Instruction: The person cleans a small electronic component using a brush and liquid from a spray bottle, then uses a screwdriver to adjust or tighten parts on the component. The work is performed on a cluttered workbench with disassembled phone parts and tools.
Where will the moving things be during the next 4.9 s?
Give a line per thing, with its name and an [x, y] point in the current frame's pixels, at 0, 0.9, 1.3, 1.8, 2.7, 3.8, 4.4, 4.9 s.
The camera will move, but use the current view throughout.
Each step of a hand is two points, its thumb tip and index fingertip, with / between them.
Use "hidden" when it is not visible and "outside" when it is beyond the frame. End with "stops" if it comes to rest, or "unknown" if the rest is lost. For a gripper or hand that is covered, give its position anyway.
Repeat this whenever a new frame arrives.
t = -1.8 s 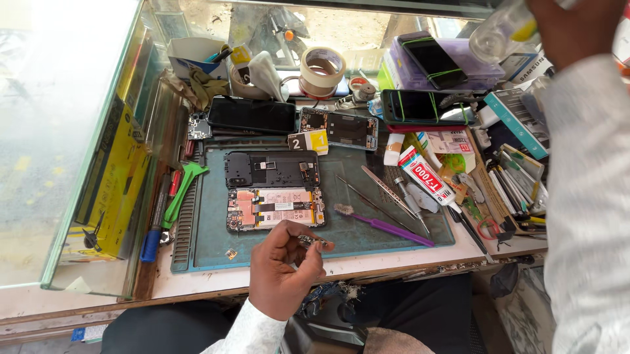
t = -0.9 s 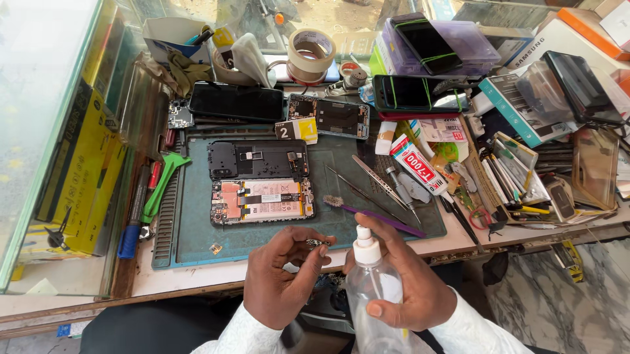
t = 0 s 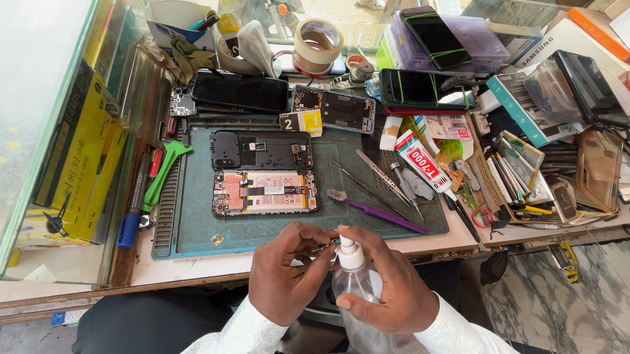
small circuit board: [326, 245] [326, 242] [325, 246] [324, 247] [326, 245] [322, 241] [320, 242] [314, 236]
clear spray bottle: [359, 295] [362, 307] [360, 307] [360, 307] [361, 306] hidden [491, 8] [485, 22]
left hand: [330, 251]/[322, 242] [333, 250]/[331, 236] [332, 251]/[332, 241] [333, 252]/[333, 241] [330, 250]/[332, 240] [325, 246]/[324, 240] [326, 248]/[324, 241] [319, 241]/[315, 233]
right hand: [343, 302]/[346, 228] [362, 299]/[344, 231] [345, 290]/[343, 236] [345, 289]/[345, 237] [349, 296]/[348, 235] unknown

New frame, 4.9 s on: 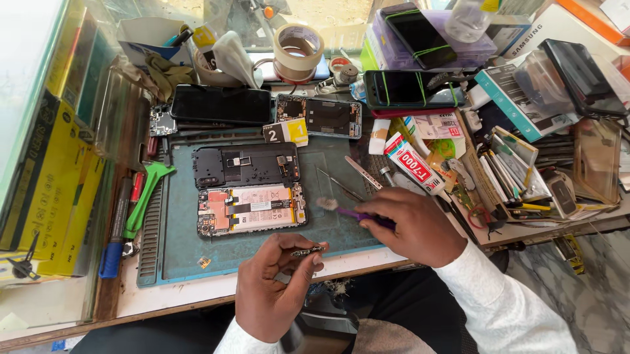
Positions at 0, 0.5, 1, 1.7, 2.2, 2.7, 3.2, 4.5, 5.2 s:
small circuit board: [307, 252] [308, 263] [303, 268] [309, 253] [302, 266] [302, 260] stops
purple toothbrush: [366, 217] [377, 264] [352, 267] [341, 276] [342, 268] [344, 256] [342, 262] [339, 254] [340, 254]
left hand: [312, 257]/[308, 248] [313, 263]/[309, 259] [313, 266]/[304, 268] [307, 264]/[299, 265] [308, 265]/[296, 271] [303, 265]/[292, 271] stops
right hand: [364, 225]/[360, 208] [364, 271]/[361, 263] [343, 269]/[344, 263] [338, 271]/[341, 268] [334, 266]/[336, 262] [336, 269]/[340, 268] [330, 265]/[334, 260] [332, 267]/[336, 264] [335, 267]/[339, 264]

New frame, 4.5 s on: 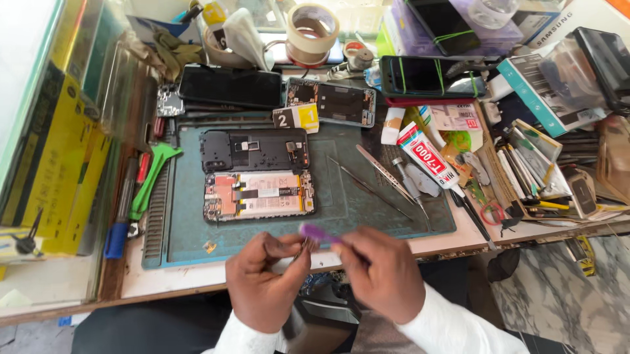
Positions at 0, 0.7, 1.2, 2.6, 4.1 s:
small circuit board: [304, 247] [308, 248] [311, 249] [308, 245] [338, 264]
purple toothbrush: [346, 246] [347, 246] [350, 248] [348, 247] [400, 273]
left hand: [308, 253]/[294, 260] [308, 255]/[294, 260] [310, 256]/[298, 260] [309, 254]/[296, 259] [346, 272]/[343, 258]
right hand: [339, 258]/[343, 256] [342, 259]/[346, 255] [339, 260]/[342, 257] [337, 257]/[342, 251] [364, 276]/[367, 265]

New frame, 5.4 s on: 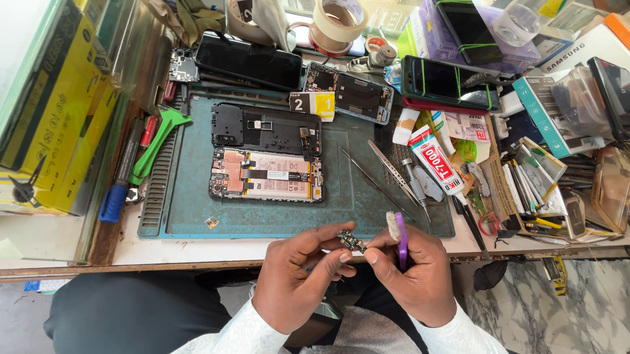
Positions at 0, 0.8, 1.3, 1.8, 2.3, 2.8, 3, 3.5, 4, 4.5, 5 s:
small circuit board: [352, 242] [349, 244] [343, 238] [334, 232] [325, 233] [341, 242] [345, 247] [344, 250] [338, 244] [343, 248] [350, 255]
purple toothbrush: [402, 246] [420, 247] [415, 239] [407, 233] [390, 249] [423, 214] [425, 176] [426, 149] stops
left hand: [342, 253]/[347, 226] [344, 252]/[352, 230] [340, 249]/[344, 228] [333, 242]/[333, 222] [331, 242]/[333, 222] [338, 248]/[344, 234] [343, 253]/[350, 241] [339, 254]/[348, 243] [336, 251]/[345, 237] [340, 254]/[349, 241] [344, 262]/[354, 246]
right hand: [370, 254]/[373, 250] [370, 257]/[378, 246] [383, 248]/[374, 234] [379, 238]/[381, 236] [371, 241]/[374, 239] [391, 214]/[394, 214] [409, 188]/[408, 166] [388, 192]/[389, 184] [378, 186]/[384, 182] [371, 190]/[379, 187] [365, 188]/[374, 182]

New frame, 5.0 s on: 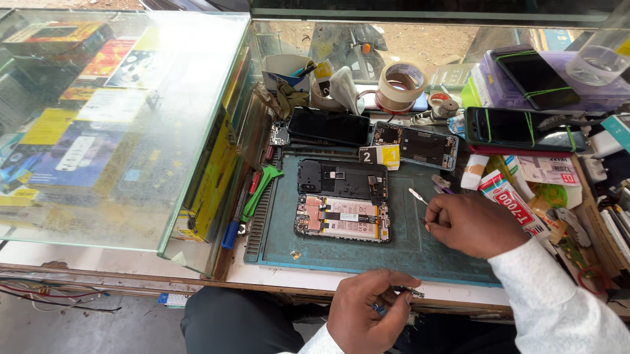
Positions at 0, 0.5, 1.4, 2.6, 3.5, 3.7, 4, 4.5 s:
small circuit board: [408, 291] [406, 291] [398, 286] [390, 269] [388, 265] [385, 266] [381, 268] [379, 262]
long thin metal tool: [422, 201] [422, 201] [422, 201] [422, 201] [422, 201] [422, 201] [422, 201] [463, 221]
small dark metal blade: hidden hidden hidden [415, 278] [414, 277] [440, 275] [447, 250] [442, 240]
left hand: [403, 298]/[412, 284] [401, 298]/[411, 284] [396, 294]/[402, 259] [385, 273]/[385, 274] [386, 272]/[383, 271] [385, 273]/[382, 269] [381, 272]/[379, 269] [378, 270]/[378, 248]
right hand: [427, 231]/[436, 225] [428, 236]/[439, 229] [427, 285]/[416, 273] [422, 287]/[419, 270] [416, 285]/[415, 268] [427, 278]/[426, 261] [447, 254]/[447, 241] [463, 233]/[456, 213]

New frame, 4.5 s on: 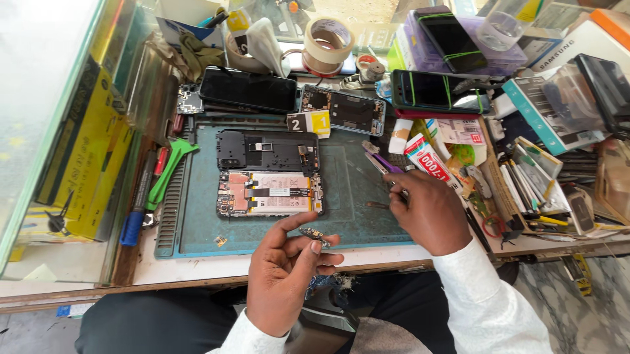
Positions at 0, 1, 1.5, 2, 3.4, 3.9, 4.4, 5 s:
long thin metal tool: [396, 185] [419, 226] [422, 247] [426, 256] [421, 257] [420, 254] [420, 250] [420, 249]
left hand: [314, 244]/[313, 221] [313, 241]/[319, 225] [318, 244]/[322, 225] [317, 244]/[322, 215] [321, 248]/[325, 219] stops
right hand: [394, 197]/[388, 177] [387, 228]/[378, 213] [361, 245]/[359, 237] [359, 252]/[358, 241] [351, 254]/[354, 243] [353, 255]/[354, 244] stops

